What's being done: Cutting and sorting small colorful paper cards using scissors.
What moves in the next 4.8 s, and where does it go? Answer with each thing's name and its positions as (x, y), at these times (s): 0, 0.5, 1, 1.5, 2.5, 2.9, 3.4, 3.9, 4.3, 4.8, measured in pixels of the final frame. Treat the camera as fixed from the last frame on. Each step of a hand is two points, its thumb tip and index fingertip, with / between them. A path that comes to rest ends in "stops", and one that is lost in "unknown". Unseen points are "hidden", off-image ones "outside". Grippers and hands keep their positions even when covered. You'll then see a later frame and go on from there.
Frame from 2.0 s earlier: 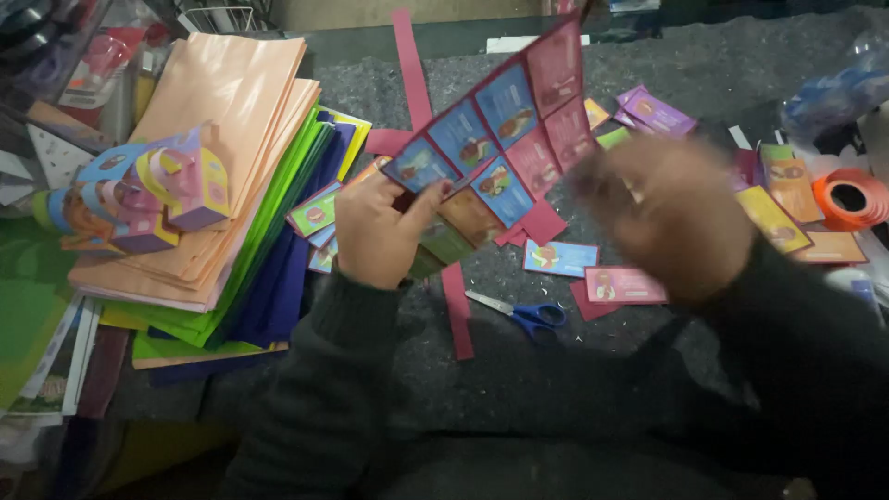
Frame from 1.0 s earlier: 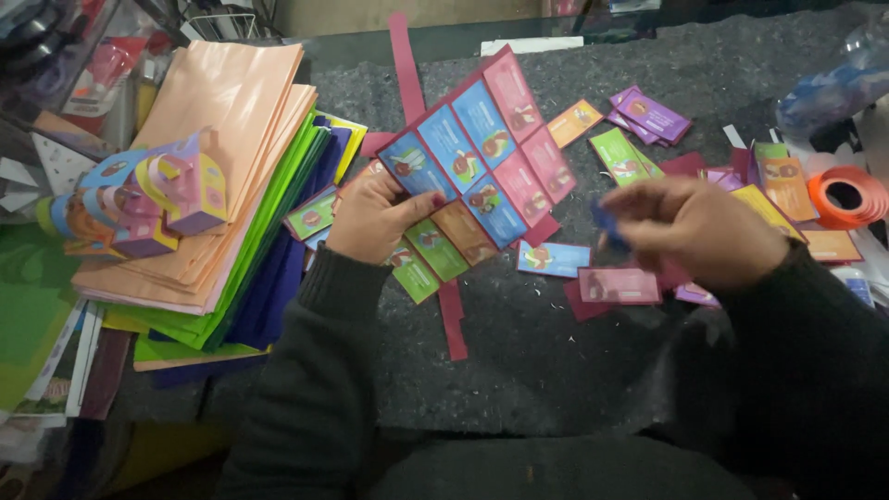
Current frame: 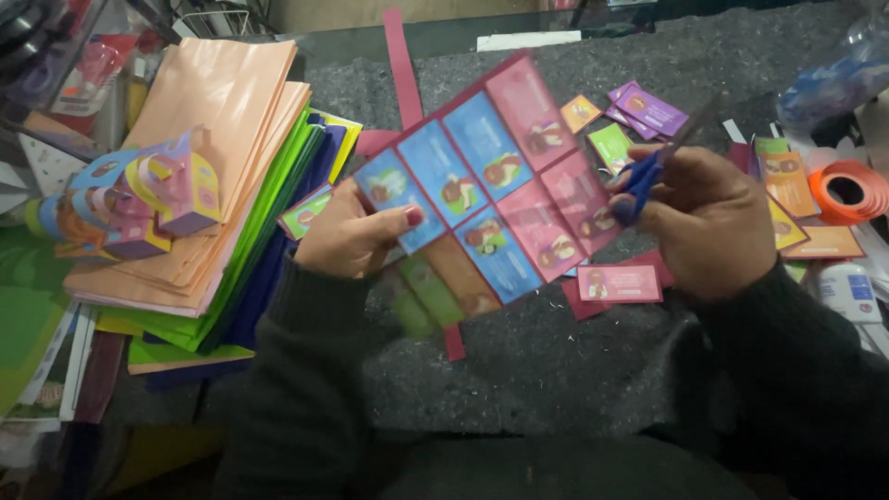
blue-handled scissors: (647, 172) (659, 180) (605, 268) (600, 267) (602, 263) (601, 259) (597, 264) (596, 258) stops
sheet of colorful picture cards: (479, 199) (462, 195) (467, 194) (469, 193) (469, 192) (469, 191) (482, 204) (483, 202) (483, 202) (493, 211)
left hand: (415, 213)/(433, 170) (407, 195)/(420, 155) (414, 196)/(426, 160) (417, 197)/(430, 163) (416, 198)/(425, 161) (414, 199)/(424, 159) (428, 208)/(444, 172) (429, 204)/(443, 171) (430, 205)/(444, 171) (440, 211)/(457, 186)
right hand: (626, 205)/(634, 155) (653, 213)/(646, 183) (610, 302)/(586, 268) (600, 293)/(580, 270) (602, 284)/(587, 265) (612, 280)/(592, 262) (605, 286)/(584, 259) (605, 279)/(588, 255) (607, 273)/(589, 251) (600, 276)/(576, 240)

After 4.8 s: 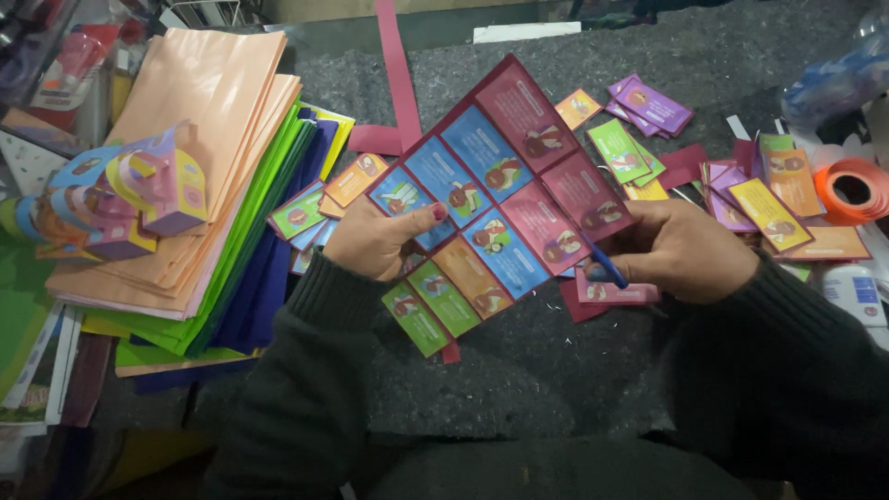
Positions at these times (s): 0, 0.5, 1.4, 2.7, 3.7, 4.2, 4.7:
blue-handled scissors: (596, 253) (597, 251) (618, 271) (598, 248) (592, 241) (588, 235) (585, 231)
sheet of colorful picture cards: (492, 207) (491, 206) (499, 231) (503, 229) (509, 233) (511, 240) (518, 249)
left hand: (436, 208)/(453, 181) (440, 207)/(453, 177) (458, 224)/(470, 197) (465, 222)/(478, 197) (470, 228)/(482, 201) (476, 234)/(493, 207) (481, 243)/(498, 217)
right hand: (601, 273)/(576, 235) (601, 263)/(578, 236) (635, 298)/(616, 278) (602, 265)/(584, 251) (597, 258)/(579, 238) (594, 257)/(579, 234) (587, 253)/(573, 224)

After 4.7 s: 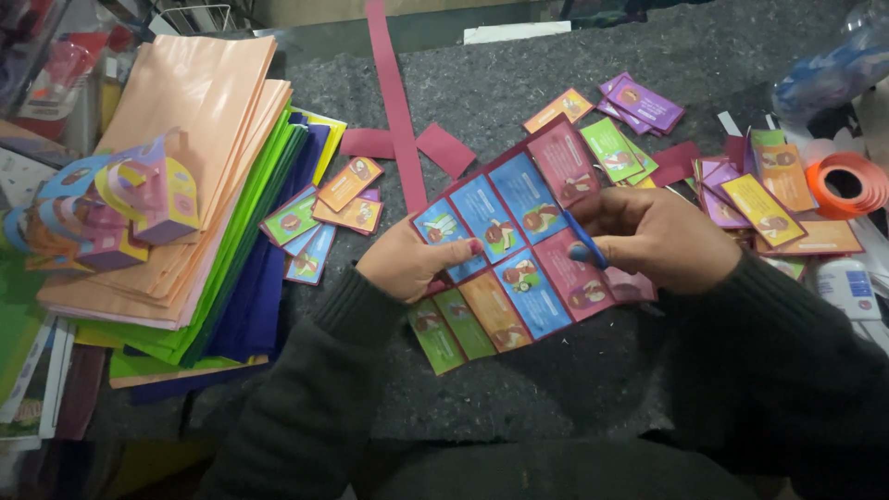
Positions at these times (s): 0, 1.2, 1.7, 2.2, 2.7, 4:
blue-handled scissors: (578, 231) (596, 211) (639, 308) (603, 290) (595, 286) (580, 271)
sheet of colorful picture cards: (511, 250) (500, 250) (471, 220) stops
left hand: (474, 245)/(491, 218) (468, 236)/(486, 205) (441, 209)/(451, 171) (440, 208)/(450, 169) (440, 205)/(452, 170) (443, 208)/(458, 175)
right hand: (580, 252)/(566, 223) (596, 236)/(586, 214) (648, 327)/(619, 293) (615, 315)/(590, 291) (600, 311)/(575, 287) (587, 297)/(567, 267)

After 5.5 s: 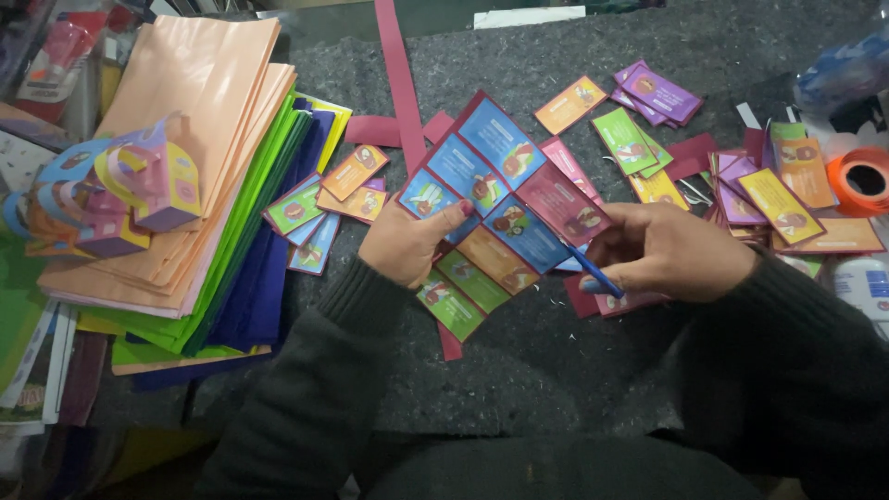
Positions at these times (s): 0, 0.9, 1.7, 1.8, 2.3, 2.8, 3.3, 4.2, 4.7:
sheet of colorful picture cards: (493, 211) (500, 214) (501, 213) (501, 214) (505, 216) (512, 216) stops
left hand: (467, 206)/(478, 176) (472, 213)/(483, 190) (470, 209)/(481, 188) (471, 210)/(482, 188) (472, 212)/(480, 191) (477, 228)/(485, 206) (479, 231)/(489, 211) stops
right hand: (593, 285)/(566, 244) (589, 281)/(561, 230) (588, 267)/(569, 228) (587, 267)/(570, 230) (590, 276)/(567, 226) (581, 273)/(571, 206) (586, 273)/(563, 218) (592, 268)/(567, 215) (596, 268)/(569, 217)

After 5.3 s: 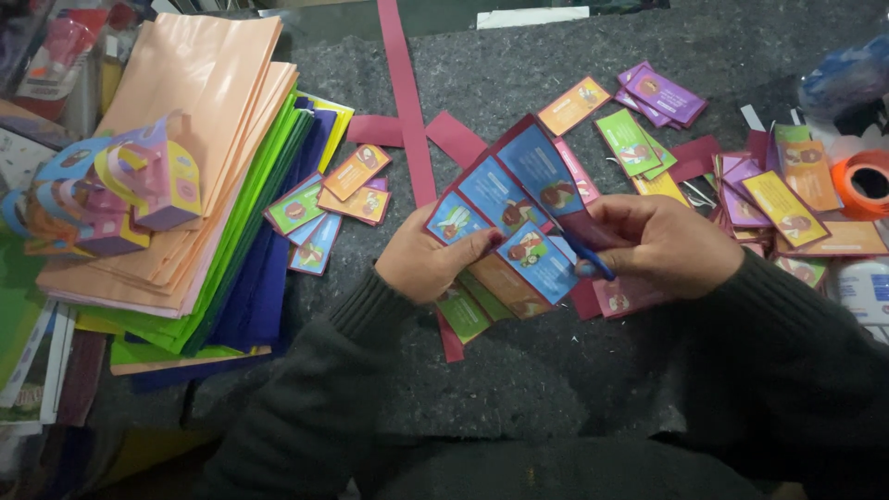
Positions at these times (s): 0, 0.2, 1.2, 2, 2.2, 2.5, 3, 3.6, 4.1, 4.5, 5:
blue-handled scissors: (576, 247) (575, 247) (691, 282) (585, 256) (573, 249) (571, 248) (570, 246) (569, 244) (585, 222) (613, 236) (559, 275)
sheet of colorful picture cards: (515, 222) (518, 226) (511, 216) (519, 225) (518, 225) (516, 226) (515, 225) (520, 227) (494, 204) (452, 175) (484, 184)
left hand: (488, 240)/(499, 220) (492, 242)/(504, 228) (486, 227)/(500, 200) (501, 245)/(518, 221) (503, 248)/(521, 224) (503, 246)/(518, 222) (502, 245)/(517, 222) (508, 256)/(524, 237) (489, 218)/(496, 204) (456, 188)/(467, 183) (487, 218)/(500, 213)
right hand: (594, 268)/(567, 233) (594, 267)/(572, 236) (693, 298)/(669, 266) (598, 275)/(573, 255) (579, 275)/(556, 244) (579, 268)/(560, 239) (577, 262)/(559, 239) (573, 257)/(555, 227) (581, 233)/(570, 210) (612, 235)/(599, 201) (573, 298)/(546, 270)

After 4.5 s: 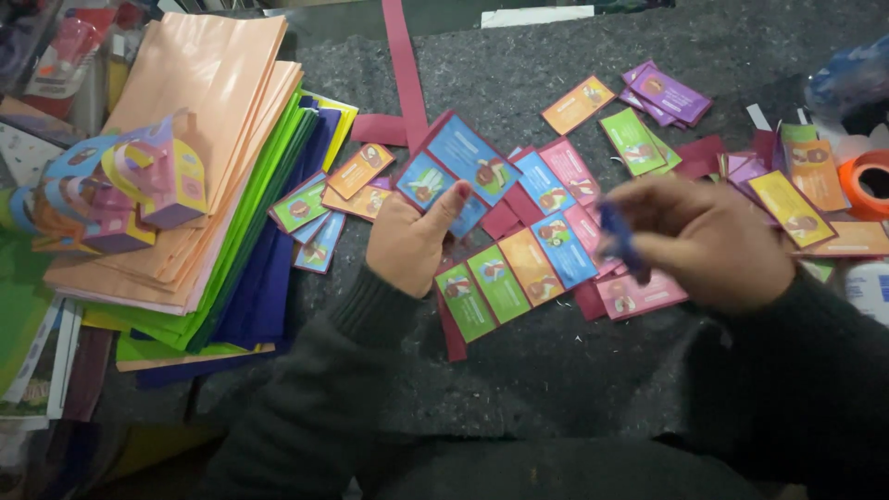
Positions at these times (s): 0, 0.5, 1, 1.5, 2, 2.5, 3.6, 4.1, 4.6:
blue-handled scissors: (620, 236) (564, 275) (560, 274) (559, 274) (558, 270) (558, 267) (555, 266) (556, 262) (556, 258)
sheet of colorful picture cards: (458, 172) (490, 182) (498, 190) (497, 190) (496, 187) (494, 186) (512, 207) (519, 214) (525, 212)
left hand: (462, 185)/(473, 181) (493, 216)/(506, 212) (502, 223)/(515, 217) (501, 222)/(513, 221) (498, 218)/(510, 221) (498, 216)/(510, 216) (486, 206)/(501, 201) (494, 214)/(506, 217) (501, 217)/(512, 219)
right hand: (618, 235)/(606, 201) (578, 298)/(551, 269) (571, 298)/(543, 269) (571, 297)/(544, 268) (571, 294)/(546, 266) (565, 286)/(549, 268) (566, 286)/(549, 263) (565, 283)/(545, 237) (566, 277)/(551, 229)

